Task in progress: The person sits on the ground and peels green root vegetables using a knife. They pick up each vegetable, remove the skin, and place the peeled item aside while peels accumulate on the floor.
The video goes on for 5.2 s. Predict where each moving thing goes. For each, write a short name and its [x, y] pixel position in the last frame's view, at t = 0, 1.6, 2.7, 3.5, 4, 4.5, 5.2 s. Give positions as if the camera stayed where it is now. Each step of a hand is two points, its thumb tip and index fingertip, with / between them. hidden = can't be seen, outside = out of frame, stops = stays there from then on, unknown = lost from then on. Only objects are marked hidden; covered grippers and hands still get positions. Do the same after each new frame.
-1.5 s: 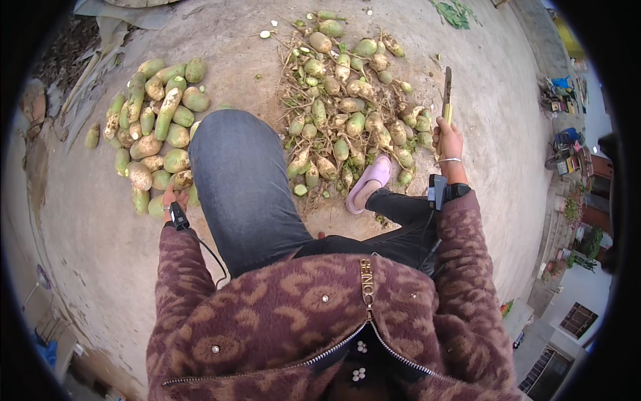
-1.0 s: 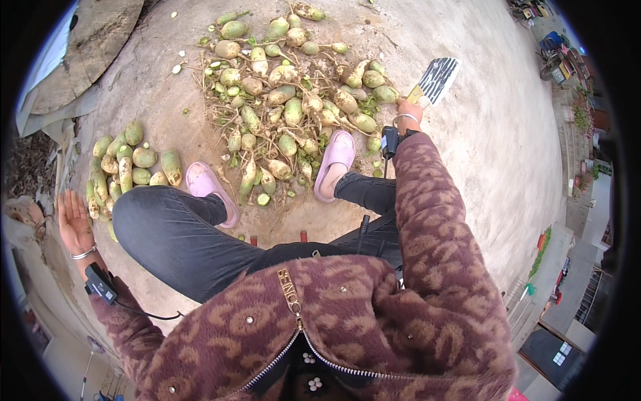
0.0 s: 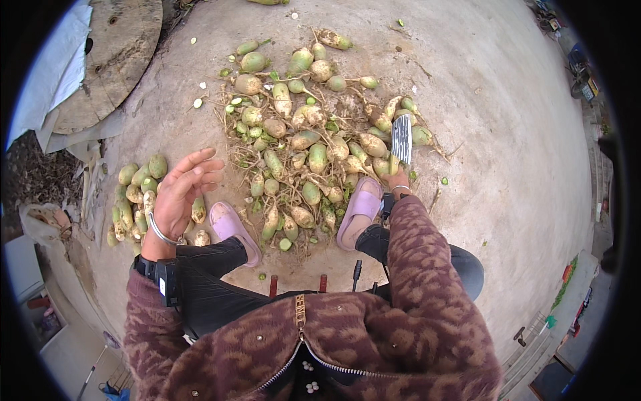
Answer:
cleaver with wooden handle: [402, 140] [185, 104] [254, 65] [261, 45] [251, 47] [201, 130] [240, 113]
smooth green radish: hidden [198, 128] [233, 133] [237, 114] [207, 119] [197, 143] [199, 143]
left hand: [200, 168]/[212, 152] [211, 149]/[199, 112] [237, 166]/[205, 99] [221, 103]/[228, 77] [202, 138]/[214, 93] [215, 158]/[203, 119] [213, 179]/[191, 116]
right hand: [380, 174]/[392, 166] [248, 146]/[253, 120] [256, 98]/[256, 103] [239, 135]/[251, 107] [278, 125]/[285, 95] [280, 152]/[271, 127] [299, 140]/[297, 123]

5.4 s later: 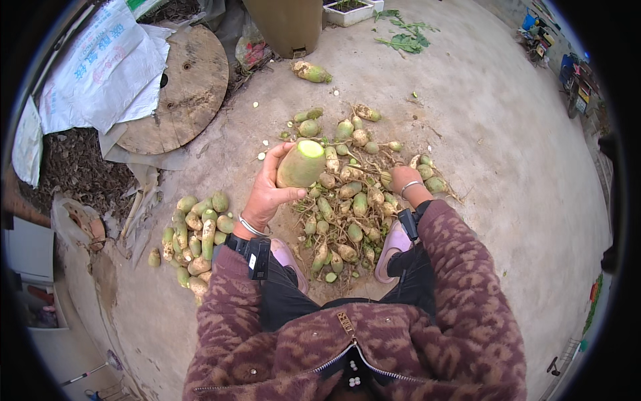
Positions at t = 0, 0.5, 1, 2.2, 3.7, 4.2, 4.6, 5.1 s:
cleaver with wooden handle: [337, 144] [362, 137] [378, 168] [413, 166] [335, 142] [341, 152] [382, 164] [325, 150]
smooth green radish: [301, 165] [180, 234] [217, 278] hidden hidden hidden hidden hidden
plump green and white radish: hidden hidden hidden hidden [325, 156] [325, 165] [308, 155] [311, 159]
left hand: [305, 193]/[292, 143] [186, 243]/[175, 229] [220, 278]/[219, 277] [324, 183]/[325, 170] [338, 167]/[320, 145] [333, 167]/[326, 156] [299, 157]/[306, 136] [327, 168]/[306, 142]
right hand: [392, 182]/[394, 178] [378, 165]/[378, 164] [390, 190]/[394, 193] [392, 192]/[393, 192] [363, 183]/[371, 165] [367, 184]/[371, 173] [397, 186]/[404, 181] [372, 181]/[371, 162]

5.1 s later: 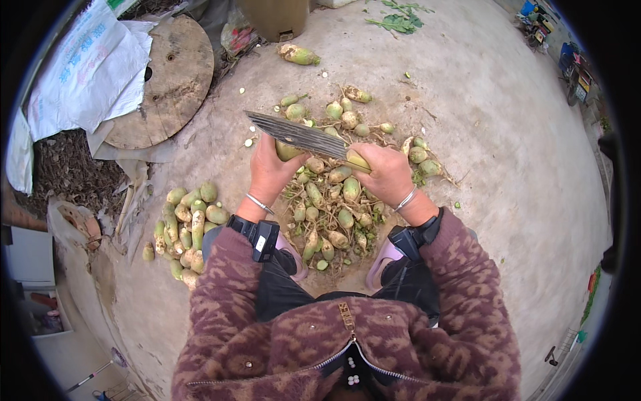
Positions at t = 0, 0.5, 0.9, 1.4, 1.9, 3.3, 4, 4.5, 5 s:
cleaver with wooden handle: [302, 137] [316, 143] [362, 141] [282, 149] [359, 139] [327, 107] [325, 84] [284, 148] [307, 130]
plump green and white radish: [289, 147] [297, 152] [268, 138] [289, 130] [284, 148] [294, 143] [290, 142] [291, 128] [287, 149]
left hand: [307, 156]/[284, 130] [299, 162]/[287, 135] [282, 143]/[257, 125] [276, 143]/[278, 138] [275, 147]/[281, 131] [273, 131]/[290, 127] [269, 130]/[292, 125] [276, 148]/[287, 140] [266, 134]/[290, 128]
right hand: [354, 169]/[352, 149] [358, 169]/[358, 157] [387, 165]/[391, 154] [341, 168]/[327, 143] [377, 162]/[379, 149] [339, 151]/[339, 144] [333, 140]/[342, 112] [332, 171]/[324, 150] [353, 162]/[348, 142]

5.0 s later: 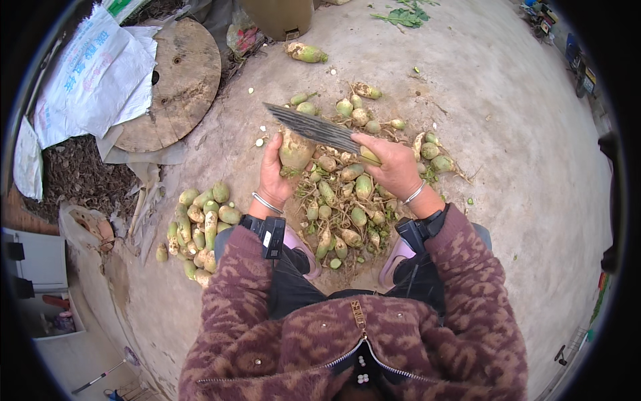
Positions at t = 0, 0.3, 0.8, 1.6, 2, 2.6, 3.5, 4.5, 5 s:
cleaver with wooden handle: [316, 129] [303, 152] [305, 161] [351, 106] [345, 87] [305, 138] [375, 132] [370, 141] [385, 141]
plump green and white radish: [296, 148] [304, 131] [308, 134] [322, 133] [332, 158] [298, 146] [304, 147] [230, 298] [228, 298]
left hand: [275, 134]/[299, 128] [284, 148]/[300, 142] [297, 159]/[303, 146] [320, 141]/[310, 111] [327, 151]/[336, 142] [313, 150]/[305, 137] [298, 152]/[308, 128] [225, 302]/[232, 297] [239, 257]/[241, 257]
right hand: [363, 160]/[357, 140] [357, 168]/[349, 147] [363, 169]/[354, 149] [348, 137]/[347, 136] [346, 142]/[352, 122] [350, 168]/[344, 145] [393, 161]/[397, 156] [380, 157]/[381, 161] [397, 155]/[397, 164]

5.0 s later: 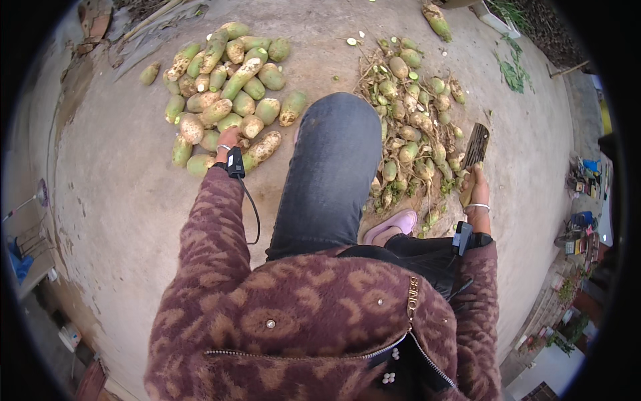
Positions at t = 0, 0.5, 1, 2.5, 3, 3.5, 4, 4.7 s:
cleaver with wooden handle: [476, 147] [497, 174] [478, 185] [531, 123] [513, 126] [522, 122] [521, 113] [499, 113]
muddy brown radish: hidden hidden hidden [455, 88] [473, 110] [480, 121] [465, 96] [459, 102]
left hand: [241, 125]/[241, 126] [233, 16]/[242, 11] [436, 92]/[432, 91] [452, 109]/[439, 70] [459, 124]/[476, 85] [462, 116]/[480, 94] [466, 110]/[459, 88] [457, 118]/[460, 87]
right hand: [476, 164]/[467, 168] [463, 164]/[463, 165] [451, 178]/[455, 183] [499, 154]/[506, 150] [496, 142]/[484, 138] [493, 141]/[487, 128] [490, 147]/[496, 140] [482, 149]/[494, 145]

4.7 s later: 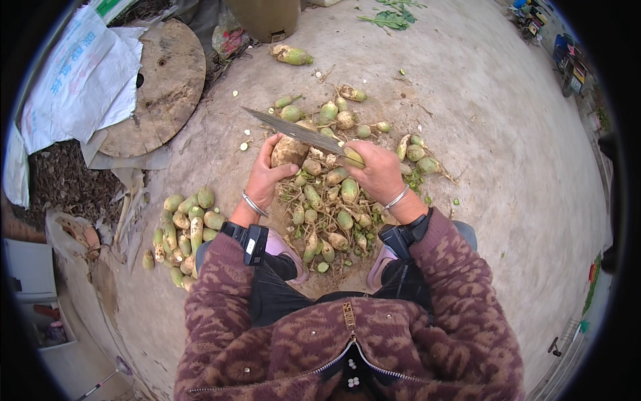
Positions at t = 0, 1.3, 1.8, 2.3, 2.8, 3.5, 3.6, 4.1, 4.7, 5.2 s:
cleaver with wooden handle: [301, 133] [353, 161] stops
muddy brown radish: [290, 150] [285, 127] [270, 147] [287, 138] [289, 163] [282, 151] [282, 153] [290, 140] [177, 199] [229, 296]
left hand: [296, 167]/[285, 135] [267, 141]/[271, 130] [252, 154]/[266, 142] [266, 140]/[284, 136] [270, 140]/[274, 130] [267, 138]/[272, 134] [270, 139]/[274, 136] [273, 133]/[269, 125] [154, 204]/[165, 194] [215, 299]/[217, 300]
right hand: [343, 162]/[348, 146] [277, 132]/[300, 111] [270, 142]/[278, 120] [279, 156]/[296, 116] [289, 147]/[288, 135] [285, 164]/[288, 134] [291, 155]/[292, 135] [313, 130]/[304, 134] [361, 151]/[356, 149] [381, 164]/[383, 167]

